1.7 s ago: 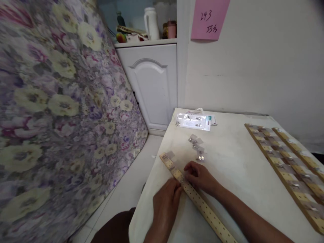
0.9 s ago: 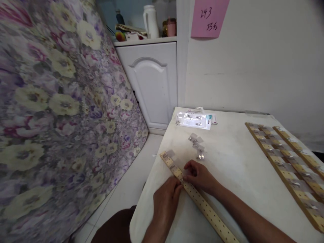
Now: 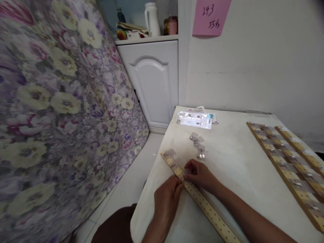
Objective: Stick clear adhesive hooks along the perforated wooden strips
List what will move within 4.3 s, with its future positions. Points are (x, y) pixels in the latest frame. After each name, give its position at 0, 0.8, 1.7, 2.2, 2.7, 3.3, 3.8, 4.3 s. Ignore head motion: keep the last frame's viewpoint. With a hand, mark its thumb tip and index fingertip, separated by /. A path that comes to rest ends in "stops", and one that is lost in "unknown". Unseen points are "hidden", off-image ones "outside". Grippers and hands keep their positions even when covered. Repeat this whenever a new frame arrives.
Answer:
clear adhesive hook: (202, 155) (202, 155) (200, 155) (201, 154) (203, 155) (202, 189) (195, 191) (195, 191)
left hand: (181, 184)/(182, 189) (181, 185)/(181, 189) (180, 190)/(179, 193) (180, 192)/(180, 195) (181, 190)/(181, 193) (186, 201)/(187, 204) (193, 205)/(190, 199) (194, 205)/(194, 201)
right hand: (186, 177)/(186, 170) (185, 177)/(186, 169) (206, 161)/(202, 154) (206, 158)/(204, 151) (208, 158)/(207, 155) (202, 187)/(203, 188) (199, 188)/(198, 185) (199, 188)/(196, 186)

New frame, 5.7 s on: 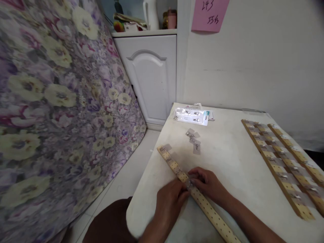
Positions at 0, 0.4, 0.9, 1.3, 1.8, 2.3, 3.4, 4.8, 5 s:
clear adhesive hook: (190, 183) (190, 182) (190, 183) (189, 183) (189, 183) (189, 180) (189, 167) stops
clear adhesive hook: (197, 148) (197, 148) (197, 148) (197, 148) (197, 148) (197, 148) (197, 148) (208, 162) (223, 180)
left hand: (188, 193)/(187, 194) (188, 193)/(187, 194) (188, 193)/(187, 194) (187, 193)/(186, 194) (186, 193)/(184, 194) (184, 200)/(183, 200) (179, 203)/(181, 205) (181, 197)/(182, 199) (190, 203)/(190, 204)
right hand: (193, 181)/(189, 177) (194, 180)/(190, 177) (194, 181)/(191, 178) (192, 183)/(190, 178) (190, 184)/(188, 173) (197, 181)/(194, 174) (217, 221)/(213, 213) (211, 160)/(212, 163) (225, 184)/(225, 185)

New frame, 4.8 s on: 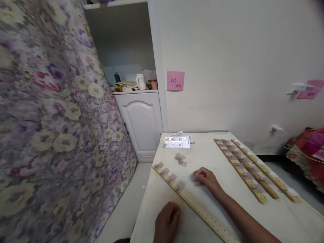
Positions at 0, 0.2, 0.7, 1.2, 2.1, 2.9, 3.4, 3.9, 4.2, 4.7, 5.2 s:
clear adhesive hook: (195, 177) (205, 185) (209, 214) (214, 221) (213, 230) (194, 195) stops
left hand: (179, 211)/(180, 214) (185, 210)/(186, 214) (210, 216)/(212, 213) (215, 225)/(212, 223) (219, 241)/(208, 226) (190, 217)/(190, 207) (191, 215)/(192, 201) (190, 220)/(192, 202) stops
right hand: (195, 174)/(198, 177) (204, 186)/(206, 188) (221, 223)/(210, 218) (219, 225)/(216, 219) (218, 225)/(212, 214) (197, 194)/(195, 192) (195, 193)/(193, 191) stops

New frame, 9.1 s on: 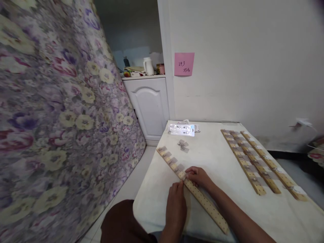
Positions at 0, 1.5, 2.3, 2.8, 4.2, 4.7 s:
clear adhesive hook: (186, 149) (184, 150) (198, 185) (196, 186) stops
right hand: (187, 176)/(186, 173) (188, 154)/(189, 151) (201, 188)/(197, 181) (201, 187)/(195, 181) (202, 187)/(196, 181) (199, 186)/(196, 183)

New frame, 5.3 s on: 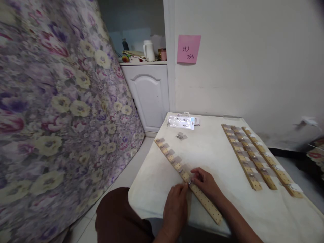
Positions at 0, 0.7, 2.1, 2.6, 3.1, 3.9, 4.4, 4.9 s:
clear adhesive hook: (184, 136) (184, 136) (182, 137) (178, 135) (209, 166) (216, 179) (220, 184) (212, 190)
clear adhesive hook: (179, 135) (179, 135) (179, 135) (177, 134) (208, 164) (214, 173) stops
right hand: (193, 179)/(191, 174) (192, 179)/(191, 172) (186, 141)/(185, 137) (178, 136)/(176, 137) (212, 169)/(207, 169) (223, 181)/(221, 174) (229, 186)/(228, 185) (218, 187)/(214, 186)

